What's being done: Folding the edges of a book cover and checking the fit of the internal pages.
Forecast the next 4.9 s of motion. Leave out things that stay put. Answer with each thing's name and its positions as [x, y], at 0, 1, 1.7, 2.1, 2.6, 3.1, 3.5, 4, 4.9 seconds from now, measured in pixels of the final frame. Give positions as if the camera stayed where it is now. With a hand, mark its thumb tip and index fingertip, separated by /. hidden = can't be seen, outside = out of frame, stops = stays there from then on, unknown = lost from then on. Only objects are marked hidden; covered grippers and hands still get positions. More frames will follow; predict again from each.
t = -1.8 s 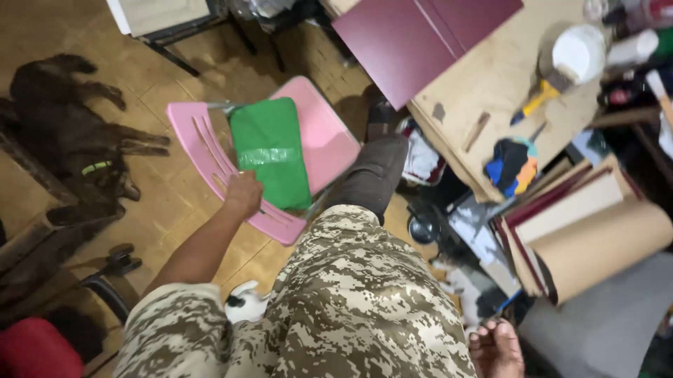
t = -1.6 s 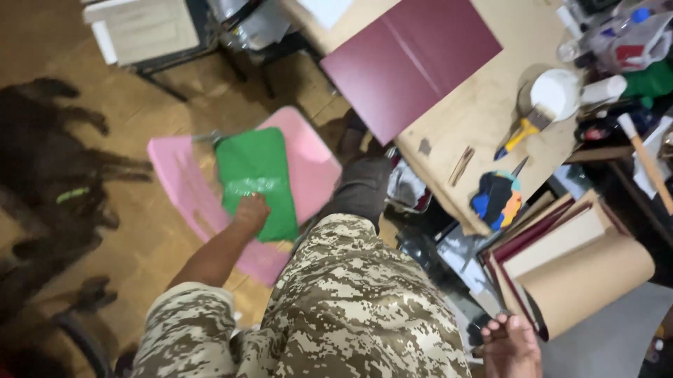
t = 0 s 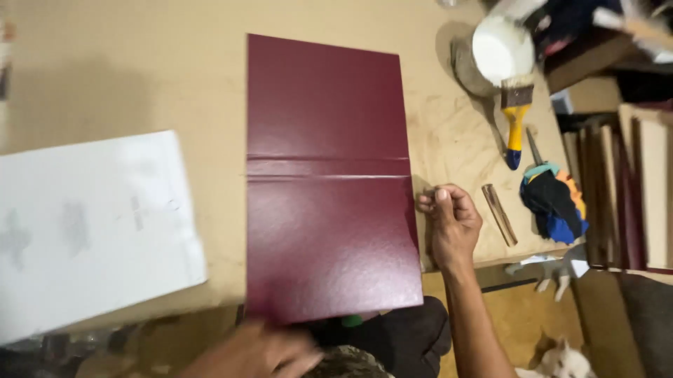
left hand: [319, 359]/[300, 375] [413, 166]/[403, 163] [384, 170]/[382, 170] stops
right hand: [441, 193]/[438, 190] [428, 211]/[421, 220] [409, 155]/[406, 153] [406, 158]/[405, 156] [400, 162]/[400, 162] [406, 162]/[400, 163] [424, 167]/[424, 163] [408, 162]/[407, 159] [407, 171]/[400, 172]

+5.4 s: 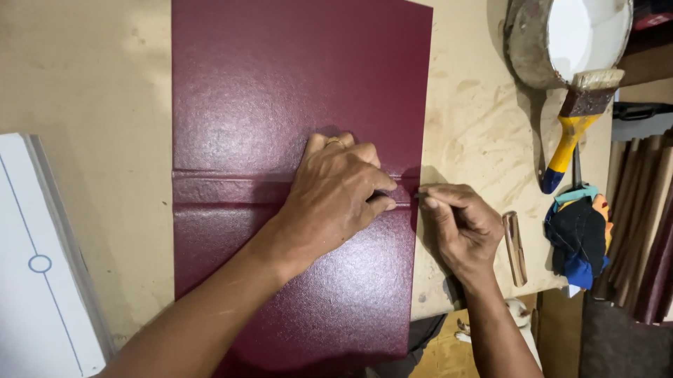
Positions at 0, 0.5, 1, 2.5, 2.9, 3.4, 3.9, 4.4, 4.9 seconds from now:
maroon book cover: [297, 189] [297, 189] [297, 189] [297, 189] [297, 189] [297, 189] [297, 189] [297, 189] [295, 208]
small grey metal piece: [419, 194] [413, 194] hidden [412, 199] [410, 198] [436, 191] [461, 184] [464, 188] [467, 192]
left hand: [383, 203]/[385, 197] [385, 203]/[385, 197] [386, 202]/[386, 196] [383, 205]/[385, 199] [385, 204]/[385, 197] [381, 202]/[385, 201] [382, 204]/[385, 193] [363, 183]/[359, 149] [200, 231]/[127, 173]
right hand: [427, 196]/[429, 192] [418, 197]/[420, 191] [416, 196]/[413, 192] [417, 201]/[419, 197] [414, 201]/[412, 197] [419, 202]/[407, 199] [470, 187]/[474, 182] [471, 183]/[478, 175] [438, 233]/[438, 203]

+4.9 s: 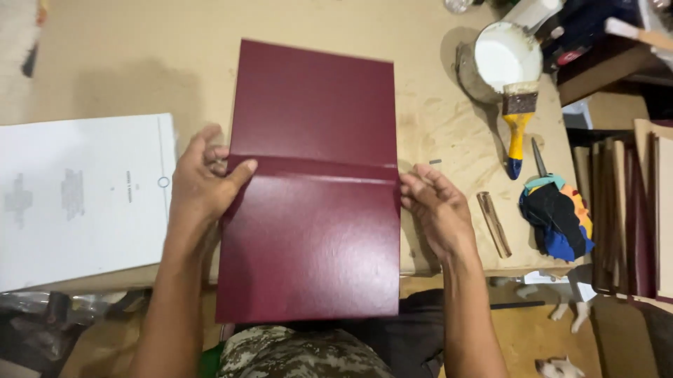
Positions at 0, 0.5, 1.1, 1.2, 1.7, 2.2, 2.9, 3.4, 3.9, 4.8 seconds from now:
maroon book cover: [313, 176] [319, 232] [325, 241] [324, 238] [320, 238] [320, 238] [319, 238] [321, 239] [320, 235] [322, 220]
left hand: [252, 167]/[216, 132] [226, 220]/[222, 199] [228, 235]/[223, 213] [227, 235]/[222, 212] [244, 280]/[230, 233] [246, 280]/[236, 249] [246, 277]/[237, 246] [249, 277]/[239, 246] [254, 272]/[242, 238] [257, 234]/[246, 200]
right hand: [413, 183]/[416, 167] [409, 286]/[428, 248] [417, 295]/[429, 269] [419, 293]/[431, 270] [423, 289]/[433, 266] [421, 287]/[433, 264] [422, 285]/[434, 263] [424, 284]/[435, 263] [420, 280]/[436, 253] [409, 249]/[424, 221]

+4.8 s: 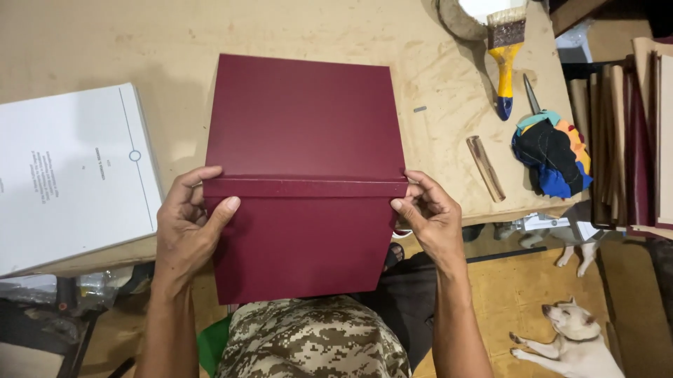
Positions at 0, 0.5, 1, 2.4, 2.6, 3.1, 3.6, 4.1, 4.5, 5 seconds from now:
left hand: [235, 200]/[219, 167] [235, 201]/[218, 167] [230, 199]/[217, 171] [228, 209]/[215, 186] [227, 217]/[213, 192] [233, 214]/[220, 181] [235, 205]/[227, 168] [239, 204]/[231, 177] [242, 203]/[231, 177] [235, 203]/[224, 179]

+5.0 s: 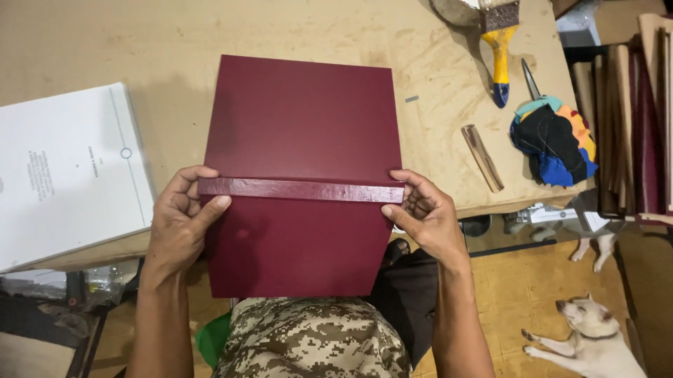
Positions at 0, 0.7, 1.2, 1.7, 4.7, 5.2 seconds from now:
right hand: [384, 212]/[394, 174] [398, 208]/[409, 173] [400, 203]/[413, 171] [403, 203]/[415, 175] [411, 200]/[418, 185] [413, 198]/[417, 184]

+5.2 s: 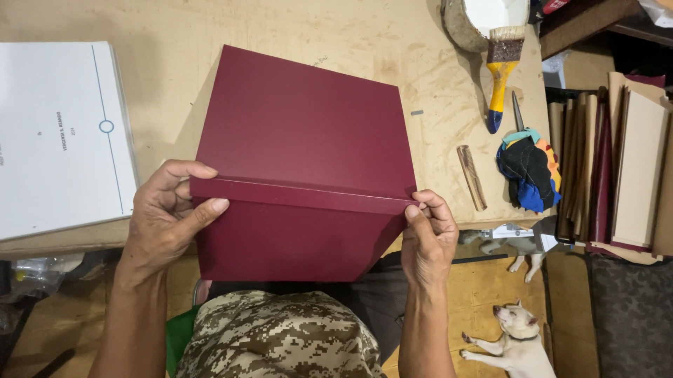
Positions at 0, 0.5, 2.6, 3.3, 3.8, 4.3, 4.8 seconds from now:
maroon book cover: [305, 178] [304, 179] [325, 108] [310, 84] [310, 84] [310, 84] [296, 105]
stack of white printed pages: [61, 139] [61, 139] [61, 139] [7, 158] outside [139, 178] [475, 268]
left hand: [216, 201]/[208, 172] [220, 202]/[212, 172] outside outside unknown
right hand: [413, 210]/[418, 197] [429, 210]/[422, 193] [397, 54]/[406, 49] [94, 87]/[97, 64] [79, 190]/[106, 135] [287, 364]/[270, 258] [542, 326]/[526, 287]

